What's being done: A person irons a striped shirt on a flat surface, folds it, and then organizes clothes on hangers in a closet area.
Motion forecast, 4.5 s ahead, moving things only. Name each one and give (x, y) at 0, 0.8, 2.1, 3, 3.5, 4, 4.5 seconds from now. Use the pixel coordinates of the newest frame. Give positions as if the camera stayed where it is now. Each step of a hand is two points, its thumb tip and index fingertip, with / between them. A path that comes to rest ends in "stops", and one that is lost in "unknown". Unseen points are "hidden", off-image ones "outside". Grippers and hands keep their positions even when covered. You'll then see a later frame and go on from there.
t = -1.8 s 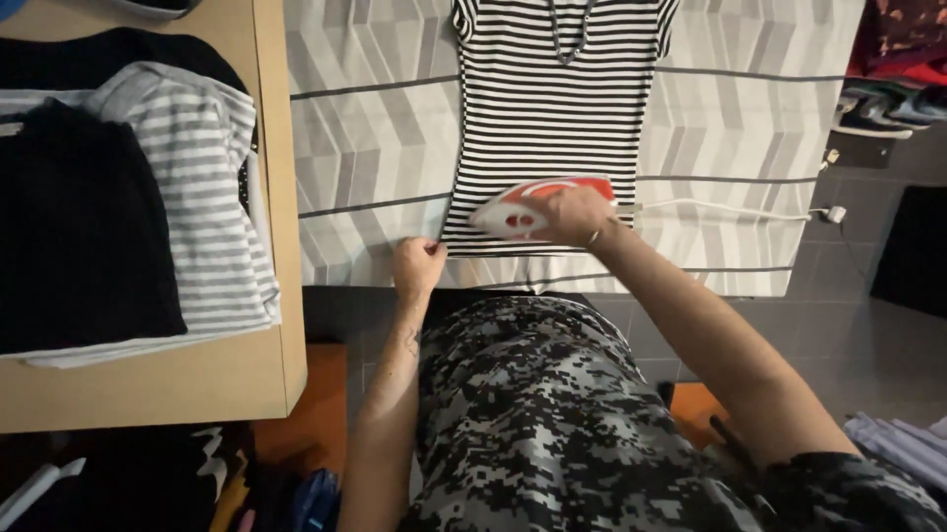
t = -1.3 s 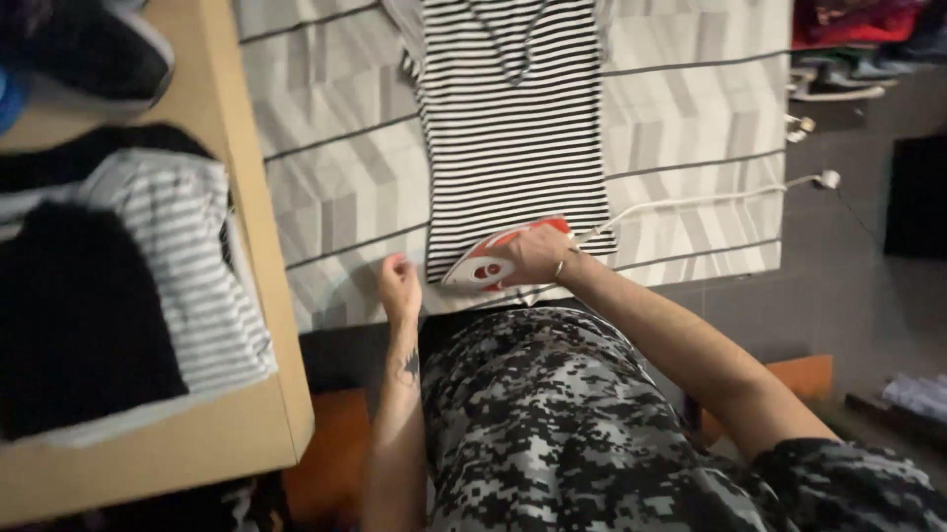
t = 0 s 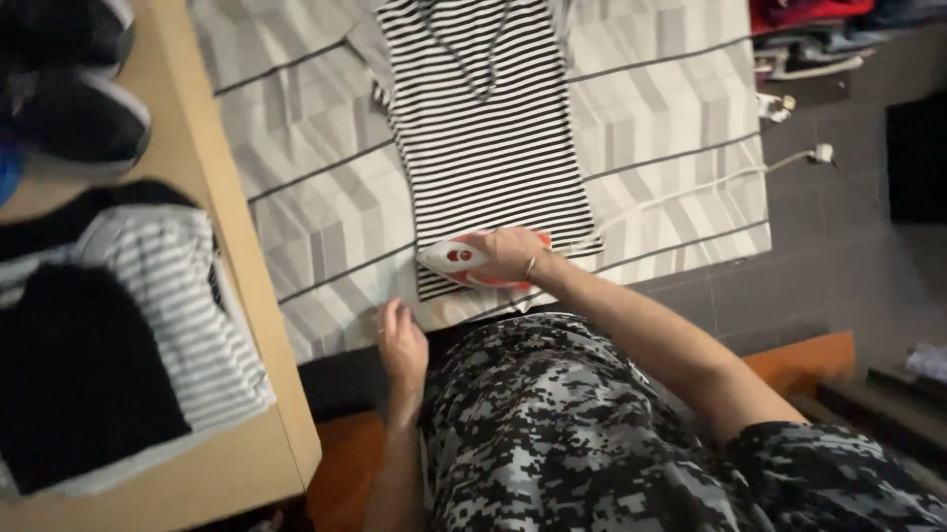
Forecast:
white and orange iron: (484, 259) (562, 153) (545, 45) (550, 243) (634, 283) (834, 215) (779, 147)
left hand: (409, 321)/(410, 307) (443, 297)/(453, 270) (452, 289)/(451, 266) (429, 327)/(435, 298) (422, 320)/(434, 302) (435, 324)/(438, 303) (458, 335)/(445, 307)
right hand: (467, 277)/(462, 244) (554, 136)/(566, 140) (538, 21)/(535, 43) (536, 271)/(516, 236) (636, 294)/(648, 272) (833, 230)/(842, 218) (748, 182)/(766, 163)

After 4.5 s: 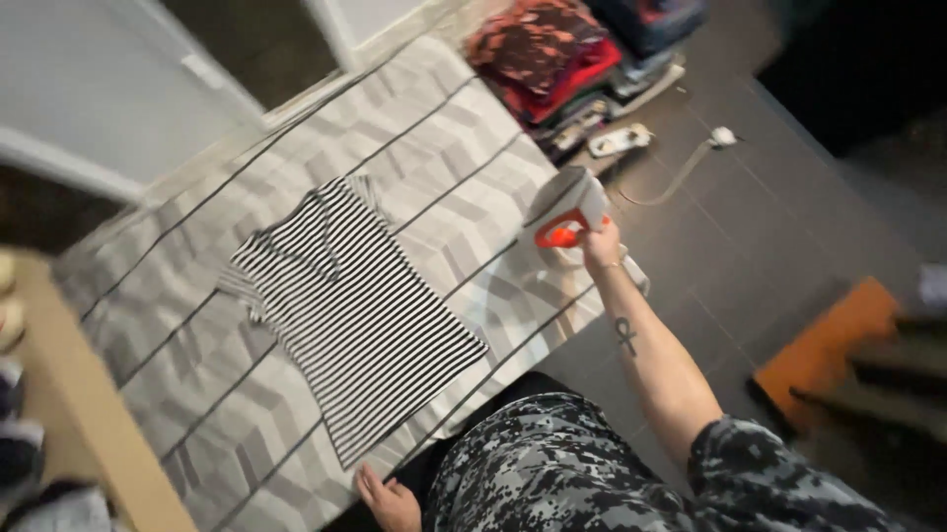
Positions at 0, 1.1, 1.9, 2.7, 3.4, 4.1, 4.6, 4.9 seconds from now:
white and orange iron: (570, 210) (550, 228) (559, 222) stops
black and white striped V-neck shirt: (355, 315) (355, 315) (355, 315) (377, 307) (341, 316) (200, 198) (258, 231) (315, 271)
left hand: (387, 485)/(363, 462) (407, 508)/(401, 496) (283, 414)/(280, 410) (255, 257)/(237, 248) (194, 302)/(195, 295) outside (173, 357)/(154, 346) (296, 395)/(282, 394)
right hand: (579, 239)/(585, 218) (561, 252)/(563, 224) (456, 275)/(456, 273) (359, 187)/(351, 172) (363, 198)/(361, 187) (252, 40)/(250, 20) (361, 196)/(360, 177) (431, 289)/(430, 279)

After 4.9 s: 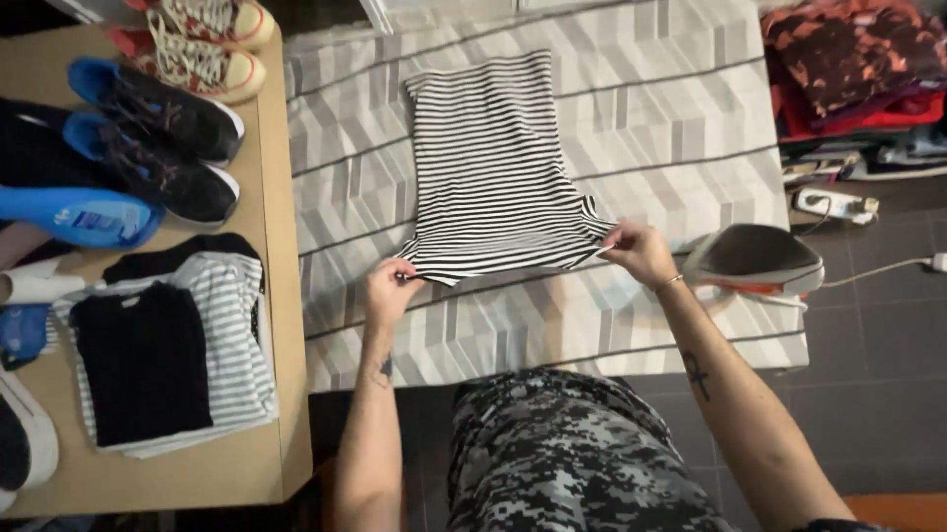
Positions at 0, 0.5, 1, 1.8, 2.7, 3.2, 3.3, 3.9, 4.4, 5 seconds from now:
black and white striped V-neck shirt: (491, 177) (496, 220) (500, 235) (495, 235) (501, 210) (501, 210) (499, 216) (496, 184) (499, 205) (497, 198)
left hand: (423, 281)/(415, 274) (435, 341)/(426, 337) (439, 366)/(437, 361) (399, 180)/(390, 169) (421, 132)/(406, 130) (412, 125)/(406, 113) (409, 122)/(405, 109) (498, 180)/(506, 175) (574, 185)/(575, 190) (576, 175)/(580, 174)
right hand: (594, 257)/(600, 246) (598, 321)/(603, 312) (596, 352)/(594, 344) (584, 157)/(591, 142) (563, 108)/(576, 104) (568, 105)/(580, 103) unknown

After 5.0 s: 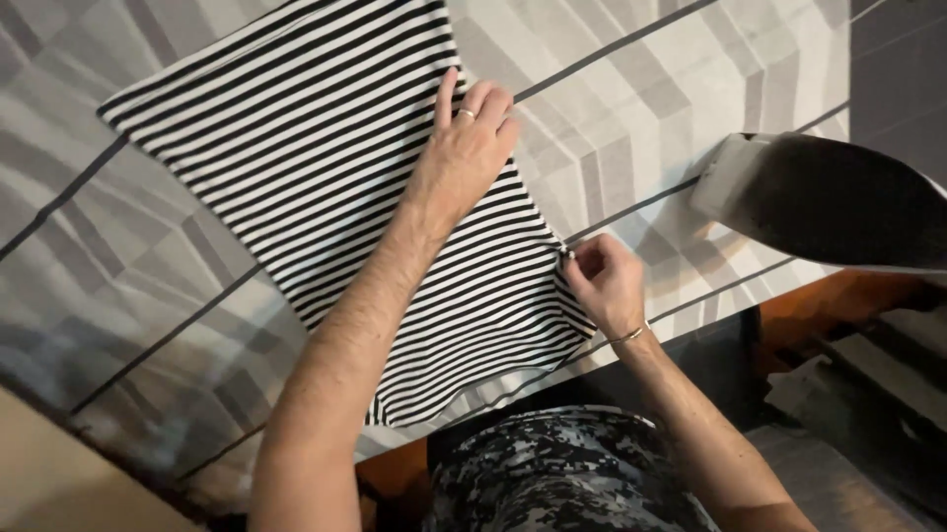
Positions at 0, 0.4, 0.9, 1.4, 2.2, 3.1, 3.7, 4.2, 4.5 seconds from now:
white and orange iron: (821, 202) (821, 202) (821, 202) (821, 202) (821, 202) (815, 197) (785, 258) (513, 335) (474, 272)
black and white striped V-neck shirt: (377, 207) (386, 200) (397, 218) (407, 208) (403, 198) (388, 210) stops
left hand: (501, 130)/(507, 122) (406, 270)/(398, 249) (381, 330)/(334, 311) (350, 367)/(340, 379) (350, 402)/(327, 401) (450, 419)/(449, 394) (542, 407)/(533, 366) (481, 419)/(468, 379) (447, 392)/(427, 362)
right hand: (571, 261)/(577, 264) (550, 272)/(551, 261) (452, 294)/(462, 234) (481, 360)/(473, 309) (536, 388)/(536, 352) (802, 253)/(905, 202) (789, 284)/(816, 252) (498, 338)/(537, 308) (453, 266)/(490, 249)

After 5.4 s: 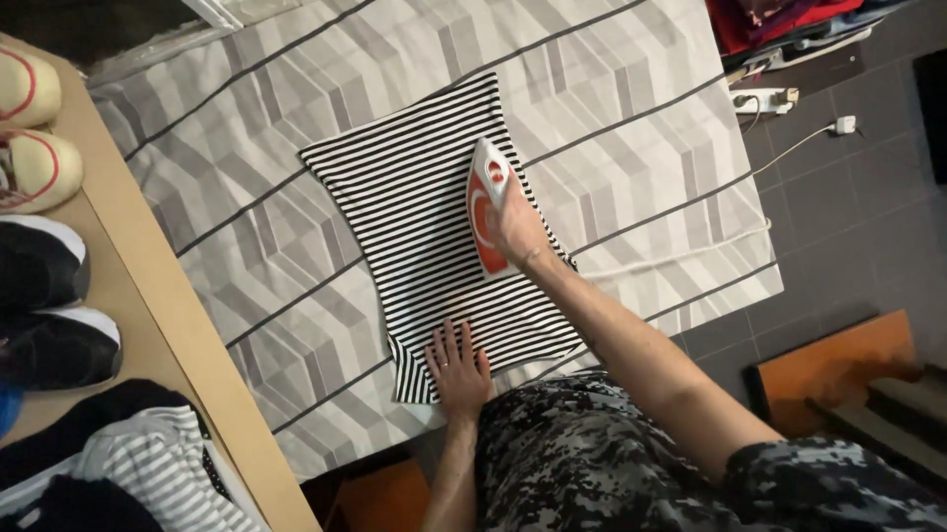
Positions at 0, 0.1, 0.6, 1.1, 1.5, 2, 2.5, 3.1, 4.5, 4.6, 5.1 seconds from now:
white and orange iron: (493, 207) (492, 183) (490, 200) (485, 156) (507, 230) (536, 300) (537, 326) (516, 303) (522, 238) (515, 223) (507, 230)
left hand: (482, 349)/(464, 322) (482, 348)/(465, 322) (483, 348)/(466, 321) (481, 356)/(465, 330) (479, 365)/(465, 336) (478, 376)/(462, 346) (469, 387)/(452, 360) (460, 400)/(419, 378) (462, 402)/(400, 383) stops
right hand: (485, 210)/(501, 184) (480, 181)/(496, 161) (483, 198)/(500, 165) (482, 146)/(491, 128) (500, 229)/(514, 194) (531, 303)/(539, 263) (536, 336)/(531, 293) (508, 320)/(506, 273) (513, 244)/(533, 218) (506, 228)/(527, 202) (501, 232)/(521, 202)

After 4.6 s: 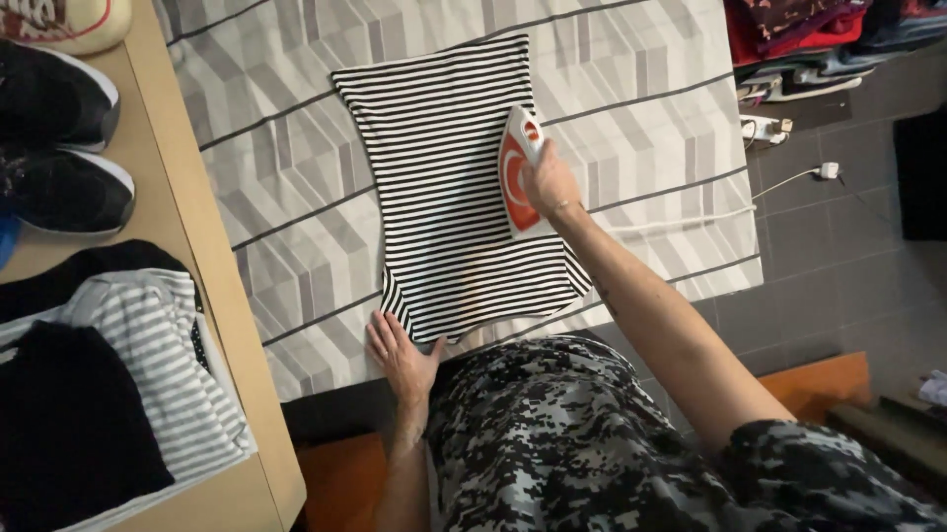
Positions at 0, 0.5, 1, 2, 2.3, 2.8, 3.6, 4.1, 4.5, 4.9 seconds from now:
white and orange iron: (524, 173) (516, 176) (515, 97) (466, 285) (435, 270) (408, 197) (392, 143) (411, 200) (401, 152) (411, 75)
left hand: (447, 342)/(388, 313) (445, 342)/(388, 312) (444, 334)/(387, 313) (401, 319)/(386, 317) (398, 319)/(387, 323) (399, 317)/(390, 330) (392, 321)/(384, 339) stops
right hand: (515, 172)/(539, 152) (511, 174)/(533, 151) (515, 87)/(527, 80) (466, 284)/(476, 249) (433, 270)/(444, 238) (404, 200)/(417, 167) (380, 140)/(395, 109) (405, 194)/(418, 160) (391, 153)/(405, 119) (412, 63)/(398, 34)

